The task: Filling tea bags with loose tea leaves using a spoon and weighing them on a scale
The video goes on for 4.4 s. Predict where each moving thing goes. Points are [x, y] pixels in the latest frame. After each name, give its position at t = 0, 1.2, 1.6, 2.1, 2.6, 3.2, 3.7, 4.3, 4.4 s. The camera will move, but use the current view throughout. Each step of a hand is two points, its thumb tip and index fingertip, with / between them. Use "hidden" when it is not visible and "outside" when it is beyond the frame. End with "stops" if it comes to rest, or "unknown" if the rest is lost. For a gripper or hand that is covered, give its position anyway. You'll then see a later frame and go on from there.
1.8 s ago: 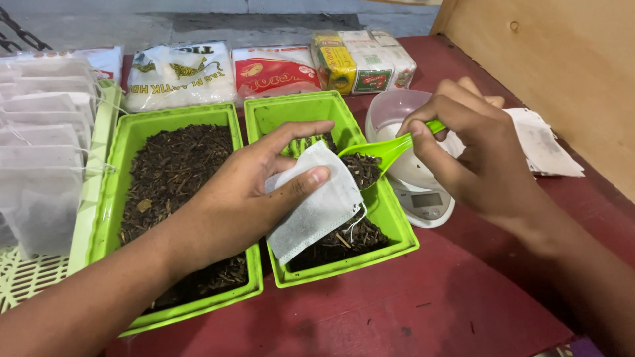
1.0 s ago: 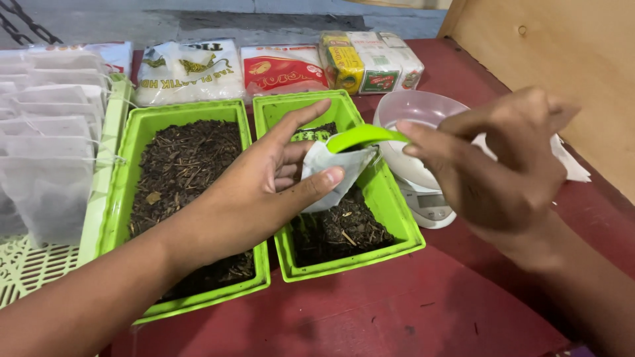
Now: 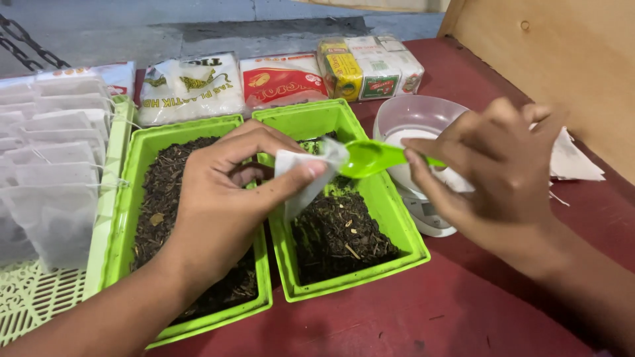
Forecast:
green plastic spoon: [385, 156] [356, 187] [356, 226] [367, 228] [402, 160] [406, 163] [400, 162] [381, 153] [390, 138]
white tea bag: [308, 178] [280, 174] [284, 171] [317, 171] [320, 202] [326, 222] [344, 210] [346, 195] [336, 195]
left hand: [320, 169]/[310, 172] [258, 122]/[253, 123] [277, 153]/[272, 115] [309, 154]/[301, 148] [317, 166]/[312, 175] [337, 184]/[330, 213] [342, 196]/[322, 223] [340, 195]/[348, 188] [330, 183]/[342, 192]
right hand: [406, 145]/[414, 152] [382, 185]/[372, 180] [378, 206]/[372, 209] [386, 207]/[378, 211] [436, 134]/[426, 139] [444, 131]/[441, 138] [432, 140]/[425, 142] [432, 151]/[432, 153] [443, 146]/[449, 138]

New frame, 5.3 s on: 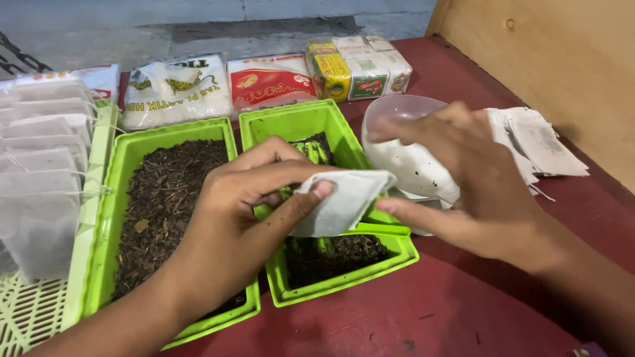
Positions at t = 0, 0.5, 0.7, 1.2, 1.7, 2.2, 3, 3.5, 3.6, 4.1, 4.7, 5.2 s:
white tea bag: [340, 201] [450, 138] [456, 107] [438, 130] [428, 143] [424, 148] [424, 148] [424, 148] [424, 148] [424, 148] [419, 150] [445, 142]
left hand: [326, 191]/[345, 172] [404, 200]/[426, 135] [468, 154]/[458, 115] [429, 126]/[423, 116] [424, 133]/[414, 109] [420, 128]/[416, 111] [417, 114]/[415, 118] [413, 96]/[418, 93] [403, 101]/[415, 105] [402, 127]/[406, 123] [418, 136]/[404, 126] [430, 131]/[444, 113]
right hand: [378, 206]/[377, 128] [507, 107]/[481, 103] [507, 86]/[513, 101] [474, 123]/[467, 89] [458, 122]/[462, 89] [466, 116]/[467, 111] [514, 121]/[484, 101] [521, 134]/[507, 132] [515, 126]/[492, 131] [514, 122]/[510, 132] [436, 138]/[430, 133] [473, 103]/[451, 107]

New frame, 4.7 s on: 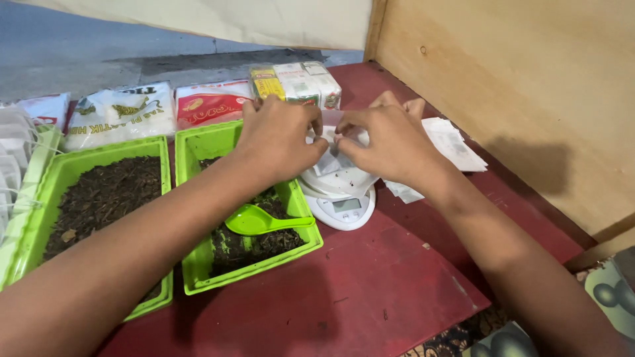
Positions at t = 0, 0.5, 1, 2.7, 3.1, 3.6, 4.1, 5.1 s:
white tea bag: [329, 154] [341, 144] [303, 89] outside outside stops
white tea bag: hidden hidden hidden hidden hidden [450, 144] [452, 156] [389, 180]
left hand: [325, 142]/[315, 134] [328, 135]/[336, 119] [280, 79]/[307, 52] outside outside [311, 170]/[299, 176] [429, 155]/[434, 136] unknown
right hand: [338, 142]/[337, 139] [356, 110]/[339, 114] [369, 92]/[355, 74] [279, 216]/[253, 200] [354, 121]/[353, 106] [451, 135]/[442, 125] [449, 141]/[449, 143] [395, 167]/[403, 158]

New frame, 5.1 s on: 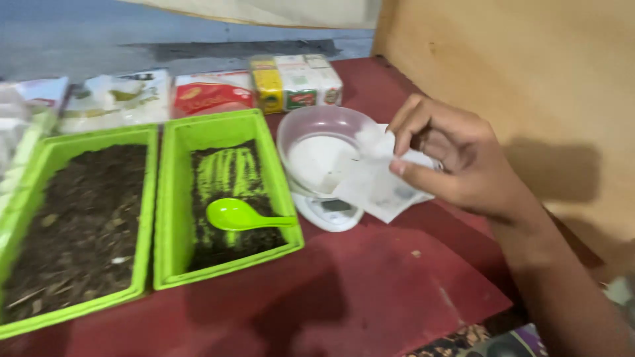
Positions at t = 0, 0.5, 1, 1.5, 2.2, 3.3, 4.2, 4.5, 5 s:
green plastic spoon: [248, 217] [248, 217] [248, 217] [248, 217] [245, 217] [228, 182] [172, 180] [172, 180] [186, 179]
white tea bag: [382, 180] [249, 169] [120, 163] [130, 197] [103, 212] [74, 202] [303, 101] [309, 132] [309, 132]
right hand: [389, 167]/[397, 158] [287, 136]/[276, 130] [157, 158]/[145, 152] [212, 165]/[226, 165] [264, 231]/[290, 207] [243, 170]/[260, 165] [316, 96]/[314, 98] [280, 76]/[285, 65] [234, 159]/[212, 157]

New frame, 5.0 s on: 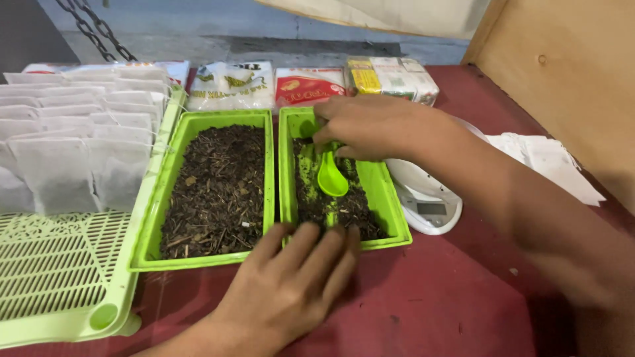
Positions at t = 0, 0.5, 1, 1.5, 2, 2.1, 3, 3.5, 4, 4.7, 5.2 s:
green plastic spoon: [329, 170] [347, 90] [316, 61] [239, 12] outside outside [96, 29] [45, 7] [106, 93] outside outside
green rectangular plastic tub: [337, 177] [340, 177] [314, 126] [265, 91] [220, 86] [213, 84] [137, 38] [128, 40] [111, 34] [126, 35] [133, 43]
left hand: [345, 251]/[353, 234] [342, 250]/[346, 234] [319, 220]/[311, 212] [165, 59]/[118, 22] [182, 99]/[194, 113] [168, 88]/[175, 109] [27, 34]/[64, 42] [9, 30]/[27, 41] [4, 34]/[42, 36] [24, 29]/[58, 46] [34, 32]/[46, 48]
right hand: [341, 156]/[319, 152] [367, 72]/[366, 75] [334, 48]/[338, 43] [276, 2]/[279, 2] outside outside [151, 19]/[127, 0] outside [181, 66]/[142, 60] outside outside

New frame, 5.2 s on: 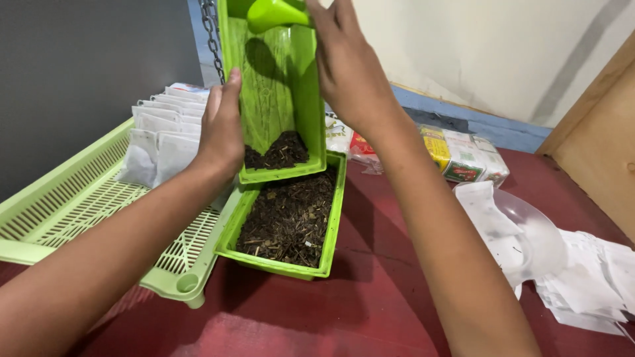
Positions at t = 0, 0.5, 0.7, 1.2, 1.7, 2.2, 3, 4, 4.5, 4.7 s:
green plastic spoon: [282, 13] [287, 41] [292, 44] [290, 25] [283, 32] [286, 24] [309, 80] [301, 114] [296, 111] [295, 123]
left hand: [234, 71]/[219, 79] [238, 73]/[244, 98] [239, 74]/[241, 98] [233, 70]/[239, 79] [233, 72]/[242, 85] [229, 68]/[212, 68] [222, 64]/[229, 68] [242, 78]/[232, 86] stops
right hand: [325, 45]/[303, 1] [324, 51]/[328, 45] [332, 57]/[336, 53] [320, 50]/[328, 54] [312, 57]/[325, 53] [328, 49]/[323, 57] [340, 81]/[336, 90] [322, 116]/[339, 123] [316, 115]/[337, 119] [314, 121]/[343, 131]

